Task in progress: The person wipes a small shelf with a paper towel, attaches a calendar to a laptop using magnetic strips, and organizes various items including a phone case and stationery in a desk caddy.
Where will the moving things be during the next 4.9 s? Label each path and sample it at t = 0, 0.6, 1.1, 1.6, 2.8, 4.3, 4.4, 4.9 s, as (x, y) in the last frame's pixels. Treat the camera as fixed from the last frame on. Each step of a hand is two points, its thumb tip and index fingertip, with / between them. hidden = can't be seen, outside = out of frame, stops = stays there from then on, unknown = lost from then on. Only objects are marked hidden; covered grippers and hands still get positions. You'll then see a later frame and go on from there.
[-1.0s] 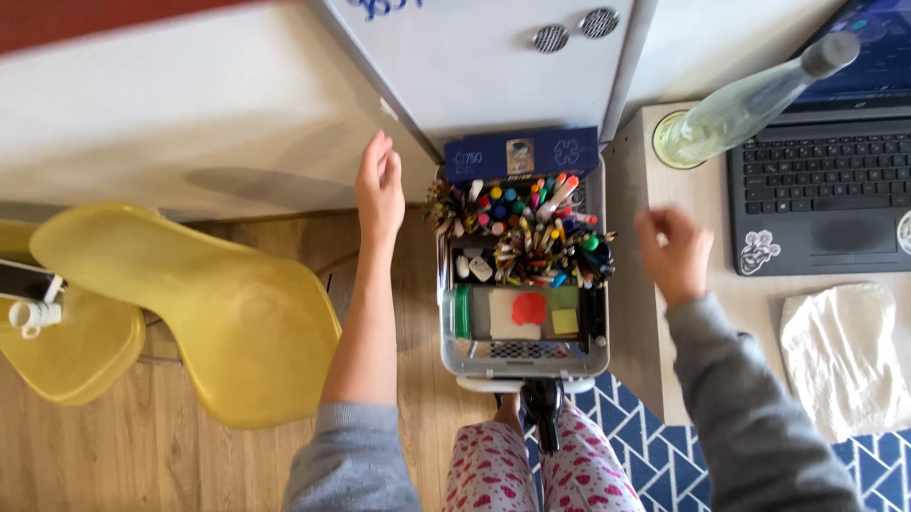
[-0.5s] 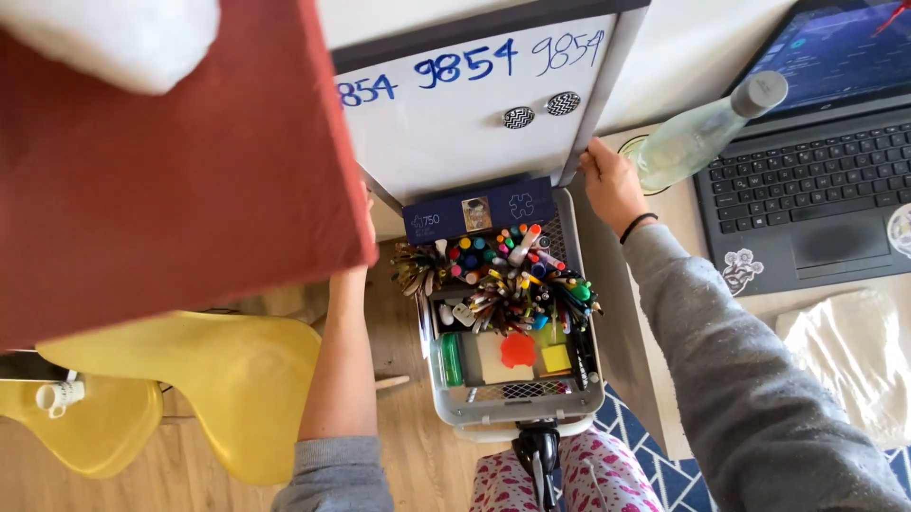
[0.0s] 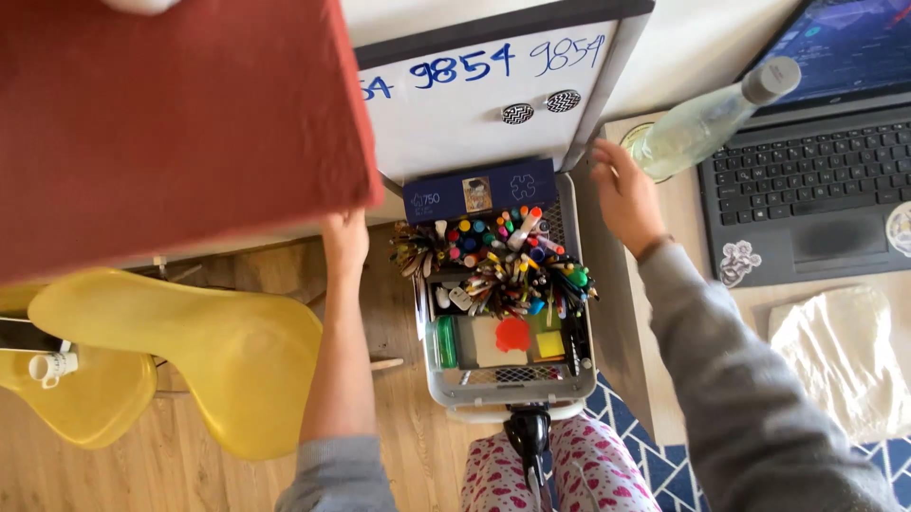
dark blue phone case: hidden (738, 413) (738, 413) (654, 410) (436, 356) (513, 338) stops
crumpled white paper wad: hidden (730, 410) (730, 410) (643, 409) (402, 388) (455, 289) (456, 291) (452, 298)
red sticky note: (512, 334) (512, 334) (512, 334) (512, 334) (513, 326) (582, 403) (578, 402) (520, 380)
left hand: (362, 178)/(336, 152) (388, 362)/(370, 335) (513, 431)/(510, 406) (670, 439)/(652, 410) (401, 359)/(402, 359) (451, 299)/(434, 290) (451, 300)/(434, 296) (506, 379)/(516, 364)
right hand: (600, 169)/(597, 145) (690, 443)/(692, 407) (698, 432)/(778, 396) (655, 444)/(691, 390) (522, 337)/(534, 319) (600, 410)/(600, 397) (596, 410)/(597, 397) (540, 382)/(541, 374)

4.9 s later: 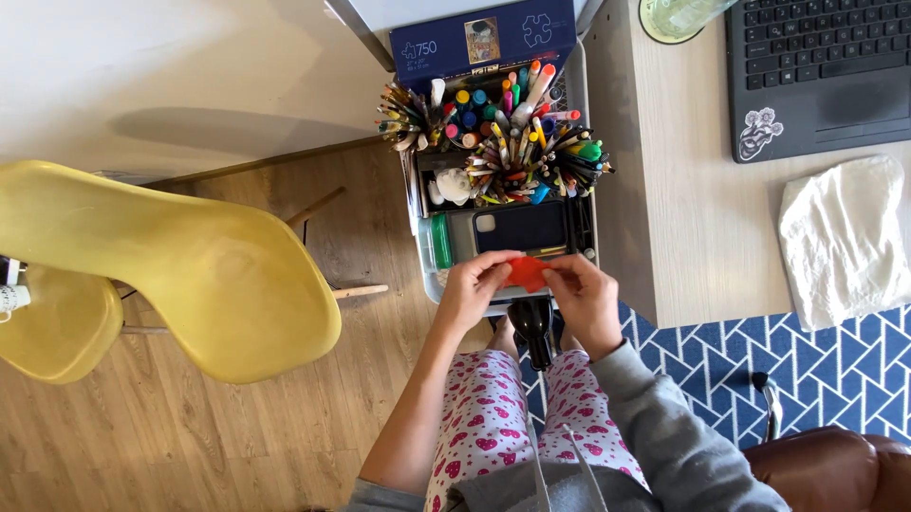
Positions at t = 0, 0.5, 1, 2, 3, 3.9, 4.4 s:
red sticky note: (527, 272) (531, 295) (533, 295) (538, 294) hidden hidden hidden
left hand: (514, 267)/(524, 251) (509, 299)/(521, 291) (501, 313)/(515, 299) (525, 295)/(518, 292) (523, 303)/(531, 295) (537, 331)/(534, 292) (536, 331)/(535, 290)
right hand: (548, 272)/(549, 264) (558, 295)/(546, 290) (557, 301)/(542, 297) (556, 292)/(554, 280) (556, 311)/(528, 296) (562, 307)/(526, 277) (561, 309)/(533, 283)

